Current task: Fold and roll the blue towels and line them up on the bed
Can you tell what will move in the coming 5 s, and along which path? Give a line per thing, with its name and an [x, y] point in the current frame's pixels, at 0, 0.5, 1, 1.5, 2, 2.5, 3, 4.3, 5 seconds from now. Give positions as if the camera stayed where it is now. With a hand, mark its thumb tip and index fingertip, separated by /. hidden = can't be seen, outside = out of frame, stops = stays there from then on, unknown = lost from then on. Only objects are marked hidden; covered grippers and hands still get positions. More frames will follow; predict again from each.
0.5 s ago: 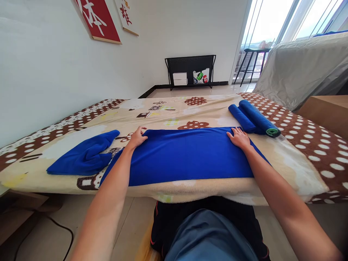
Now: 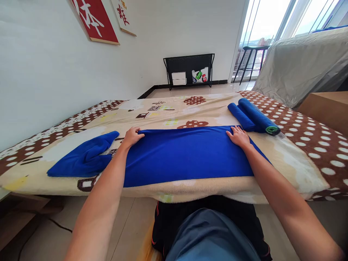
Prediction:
left hand: [144, 135]/[141, 134] [136, 131]/[135, 130] [130, 134]/[131, 132] [148, 138]/[146, 136] [184, 135]/[184, 128] [182, 135]/[180, 131] [149, 137]/[146, 134] [149, 137]/[146, 134] [141, 138]/[135, 136]

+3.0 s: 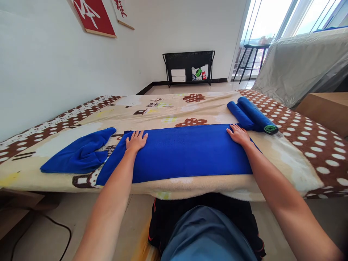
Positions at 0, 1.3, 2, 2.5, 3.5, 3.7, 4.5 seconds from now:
left hand: [147, 134]/[143, 131] [147, 134]/[143, 131] [138, 135]/[132, 133] [123, 150]/[122, 146] [108, 157]/[102, 162] [104, 160]/[100, 164] [96, 176]/[89, 169]
right hand: [228, 129]/[230, 126] [230, 128]/[233, 125] [233, 131]/[235, 127] [239, 140]/[239, 134] [239, 141]/[238, 134] [239, 141]/[239, 134] [248, 153]/[247, 144]

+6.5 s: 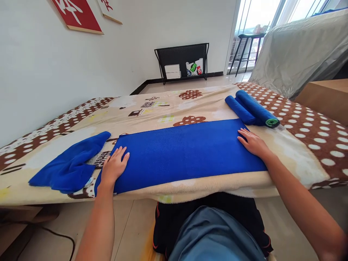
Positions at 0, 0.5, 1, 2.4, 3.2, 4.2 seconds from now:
left hand: [128, 154]/[126, 147] [115, 186]/[115, 172] [114, 195]/[103, 185] [98, 192]/[98, 192] [191, 133]/[189, 129] [183, 127]/[183, 125]
right hand: [239, 138]/[238, 130] [264, 167]/[260, 157] [271, 177]/[268, 163] [280, 176]/[269, 164] [188, 185]/[180, 179] [185, 170]/[181, 166]

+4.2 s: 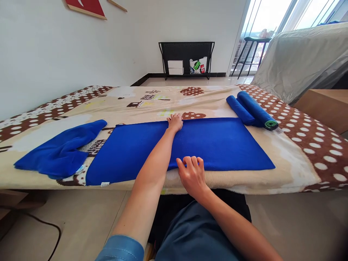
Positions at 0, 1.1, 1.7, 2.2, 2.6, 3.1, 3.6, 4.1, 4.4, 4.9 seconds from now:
blue towel with white tag: [179, 146] [176, 137] [187, 77] [188, 78] [189, 83] [190, 78] [186, 81] stops
left hand: [182, 122]/[183, 120] [166, 101]/[166, 104] [107, 14]/[108, 15] [103, 4]/[95, 0] [108, 18]/[100, 14] unknown
right hand: [182, 164]/[178, 159] [200, 140]/[192, 139] [269, 24]/[269, 20] [289, 3]/[291, 40] [270, 19]/[267, 28] outside/[270, 6] [245, 27]/[257, 17] [244, 22]/[255, 14] [245, 21]/[258, 20] [247, 29]/[262, 27]

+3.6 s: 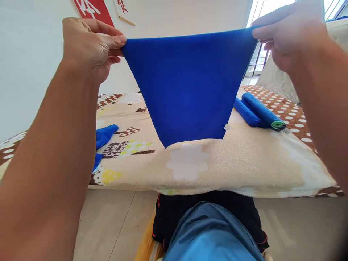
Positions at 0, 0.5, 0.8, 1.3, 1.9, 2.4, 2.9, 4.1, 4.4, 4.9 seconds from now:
blue towel with white tag: [190, 87] [190, 86] [193, 88] [191, 86] [194, 89] [192, 60] [196, 138] [196, 143] stops
left hand: [134, 39]/[121, 40] [128, 39]/[120, 38] [133, 46]/[126, 46] [130, 46]/[122, 45] [120, 42]/[112, 40] unknown
right hand: [244, 36]/[255, 26] [243, 33]/[253, 24] [244, 32]/[256, 29] [246, 39]/[260, 35] unknown

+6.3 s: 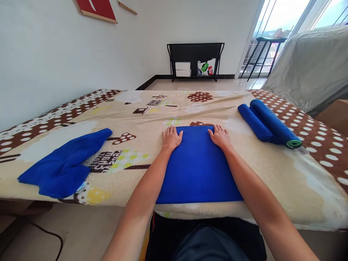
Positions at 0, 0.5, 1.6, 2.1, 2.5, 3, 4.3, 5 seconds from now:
blue towel with white tag: [197, 162] [197, 161] [200, 161] [200, 165] [201, 167] stops
left hand: [181, 131]/[175, 126] [192, 132]/[190, 127] [199, 167]/[200, 155] [203, 188]/[203, 173] [170, 210]/[179, 196] [156, 208]/[164, 202] [155, 205]/[162, 205] [165, 205]/[168, 203]
right hand: [210, 130]/[215, 125] [198, 132]/[199, 126] [203, 166]/[199, 155] [209, 183]/[208, 169] [240, 207]/[231, 191] [254, 203]/[245, 195] [255, 203]/[249, 198] [243, 202]/[239, 197]

